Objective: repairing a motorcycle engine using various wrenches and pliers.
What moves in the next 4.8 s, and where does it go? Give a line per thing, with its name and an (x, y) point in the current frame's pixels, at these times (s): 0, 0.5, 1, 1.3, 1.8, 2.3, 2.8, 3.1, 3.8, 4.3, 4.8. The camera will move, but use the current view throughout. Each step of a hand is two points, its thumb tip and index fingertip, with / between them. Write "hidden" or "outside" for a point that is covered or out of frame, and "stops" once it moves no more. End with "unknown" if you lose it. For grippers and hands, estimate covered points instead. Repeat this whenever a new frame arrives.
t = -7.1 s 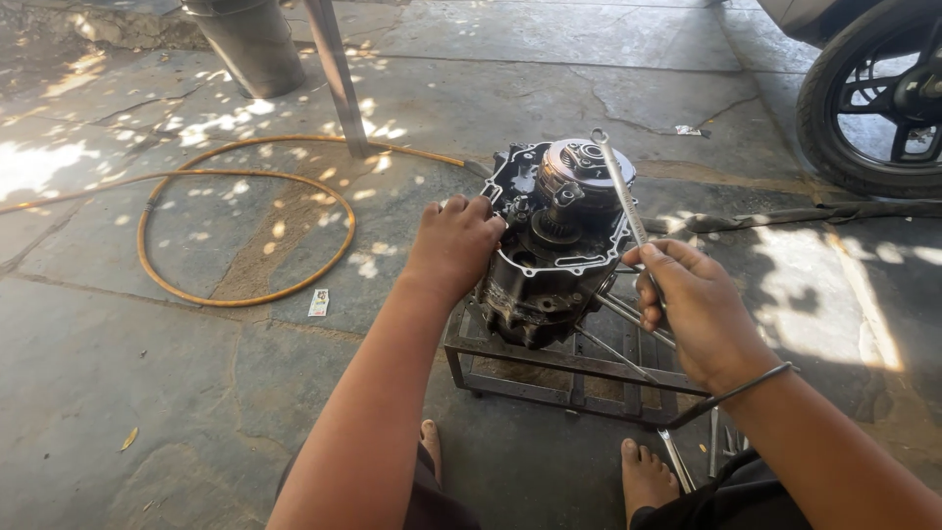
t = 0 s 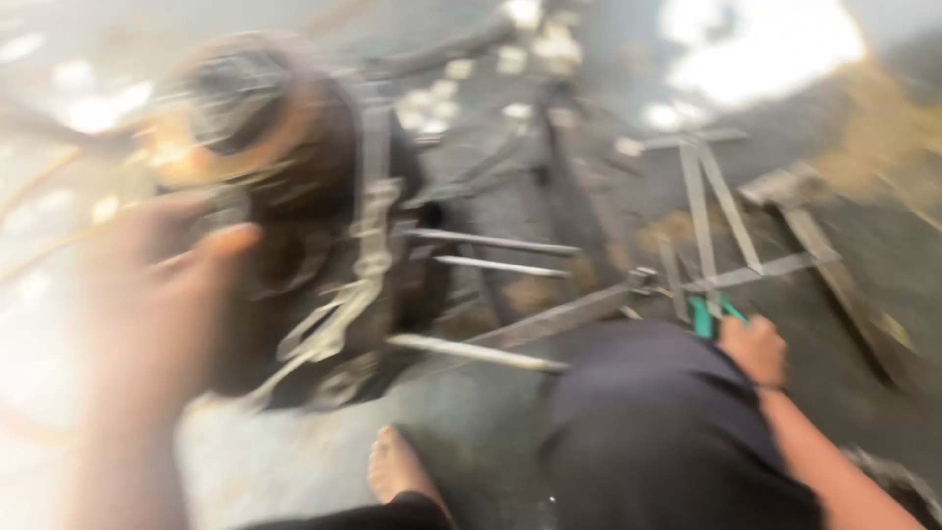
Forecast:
green-handled long-nose pliers: (708, 308) (653, 258) (544, 160) (407, 37) (524, 102) (114, 304) (10, 203) (43, 167) (14, 164) outside outside
left hand: (286, 227)/(244, 185) outside (126, 269)/(71, 243) (149, 312)/(176, 311) (215, 405)/(161, 358) outside outside outside outside outside outside

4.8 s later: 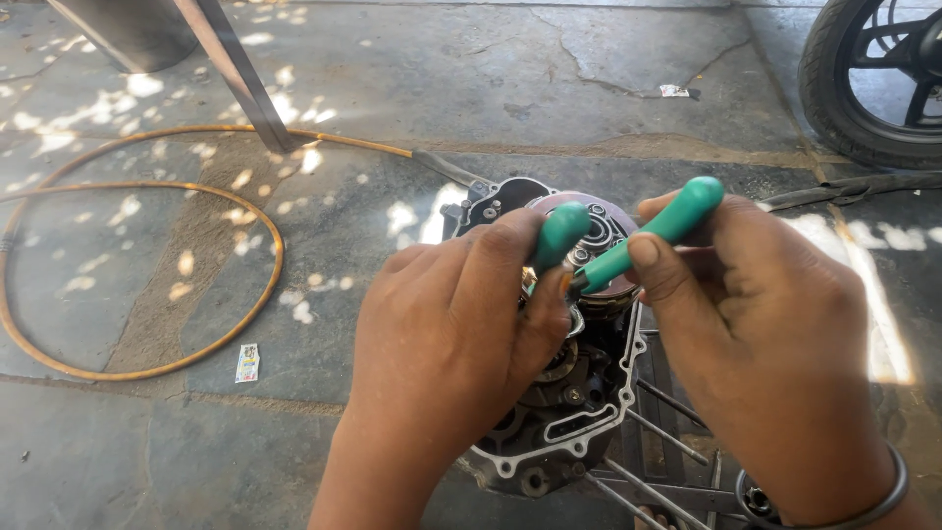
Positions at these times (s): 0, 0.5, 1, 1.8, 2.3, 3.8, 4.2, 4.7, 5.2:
green-handled long-nose pliers: (584, 266) (608, 265) (593, 275) (569, 297) (571, 306) (650, 296) (659, 296) (655, 248) (666, 261)
left hand: (562, 274)/(534, 214) (588, 278)/(557, 218) (578, 281)/(548, 215) (535, 239)/(521, 173) (543, 238)/(525, 179) (644, 256)/(628, 201) (620, 272)/(587, 227) (580, 302)/(560, 247) (590, 308)/(572, 261)
right hand: (636, 246)/(648, 223) (656, 230)/(664, 212) (630, 253)/(642, 231) (620, 289)/(656, 274) (618, 290)/(661, 271) (697, 284)/(733, 277) (753, 261)/(789, 247) (727, 208)/(749, 187) (706, 235)/(738, 222)

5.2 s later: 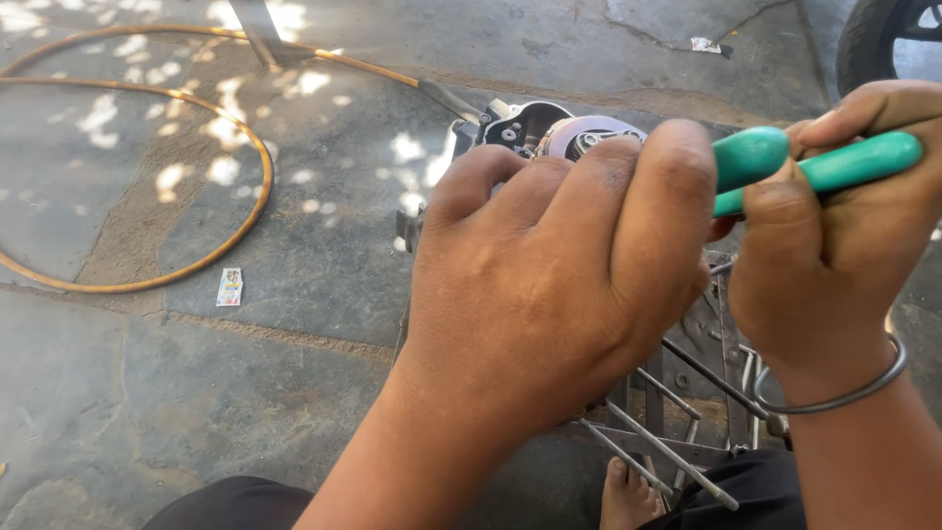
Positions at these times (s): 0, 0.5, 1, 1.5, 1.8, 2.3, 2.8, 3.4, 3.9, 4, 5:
green-handled long-nose pliers: (740, 180) (655, 206) (646, 207) (693, 194) (652, 118) (653, 122) (770, 85) (825, 100) (675, 163) (679, 180) outside
left hand: (662, 212)/(654, 149) (577, 180)/(581, 31) (545, 167)/(522, 58) (550, 263)/(561, 186) (565, 265)/(577, 198) (583, 282)/(606, 187) (616, 195)/(647, 41) (689, 179)/(775, 51) (666, 73)/outside (677, 94)/outside outside
right hand: (774, 165)/(814, 153) (724, 161)/(783, 136) (730, 142)/(732, 161) (791, 159)/(801, 122) (787, 166)/(783, 167) unknown

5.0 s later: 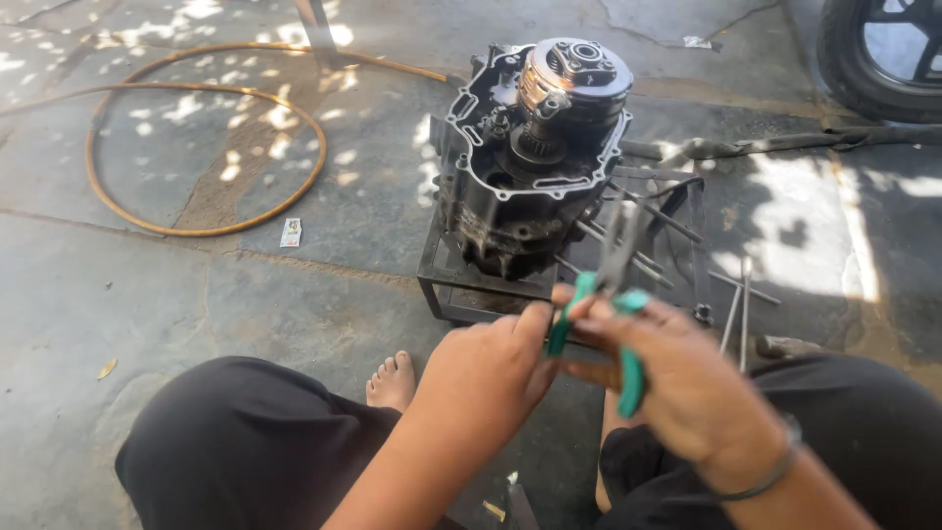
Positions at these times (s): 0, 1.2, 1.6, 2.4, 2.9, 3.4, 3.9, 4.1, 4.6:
green-handled long-nose pliers: (605, 299) (616, 322) (593, 319) (580, 313) (577, 331) (582, 328) (576, 321) (582, 318) (591, 320)
left hand: (554, 351)/(533, 321) (623, 341)/(594, 362) (595, 340)/(595, 353) (581, 335)/(573, 329) (574, 360)/(577, 358) (579, 357)/(584, 355) (575, 339)/(573, 339) (579, 334)/(575, 330) (584, 340)/(563, 339)
right hand: (601, 307)/(571, 311) (640, 313)/(594, 330) (619, 341)/(583, 350) (566, 414)/(595, 378) (584, 392)/(620, 385) (568, 350)/(566, 344) (562, 344)/(556, 351) (568, 341)/(561, 348) (570, 343)/(559, 347)

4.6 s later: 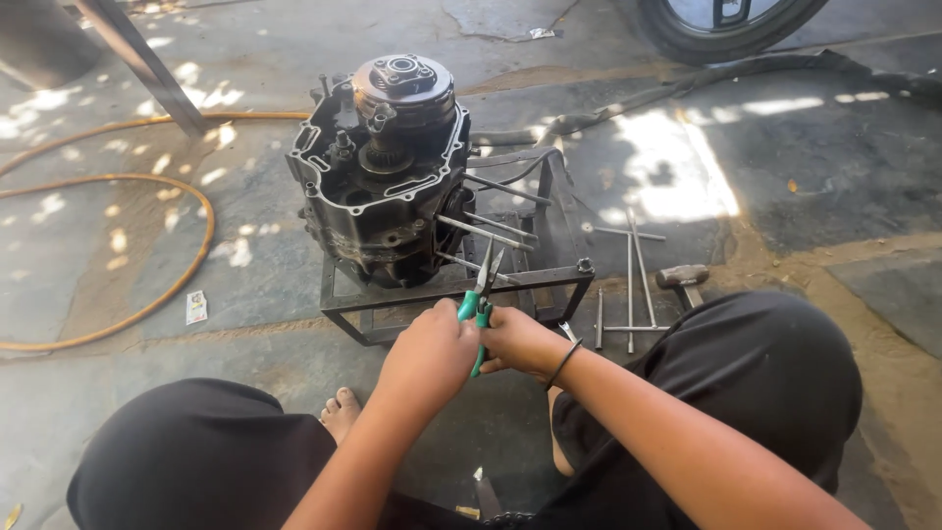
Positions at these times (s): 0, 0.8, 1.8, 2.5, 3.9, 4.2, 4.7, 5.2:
green-handled long-nose pliers: (477, 303) (482, 290) (487, 297) (480, 292) (481, 283) (478, 285) (478, 279) (474, 275)
left hand: (466, 324)/(451, 328) (491, 310)/(481, 305) (497, 317)/(494, 325) (500, 314)/(491, 312) (495, 303)/(488, 313) (493, 303)/(487, 312) (470, 281)/(463, 310) (474, 284)/(449, 304)
right hand: (466, 331)/(461, 338) (492, 395)/(481, 351) (496, 454)/(472, 408) (486, 466)/(463, 422) (505, 227)/(511, 246) (484, 227)/(484, 247) stops

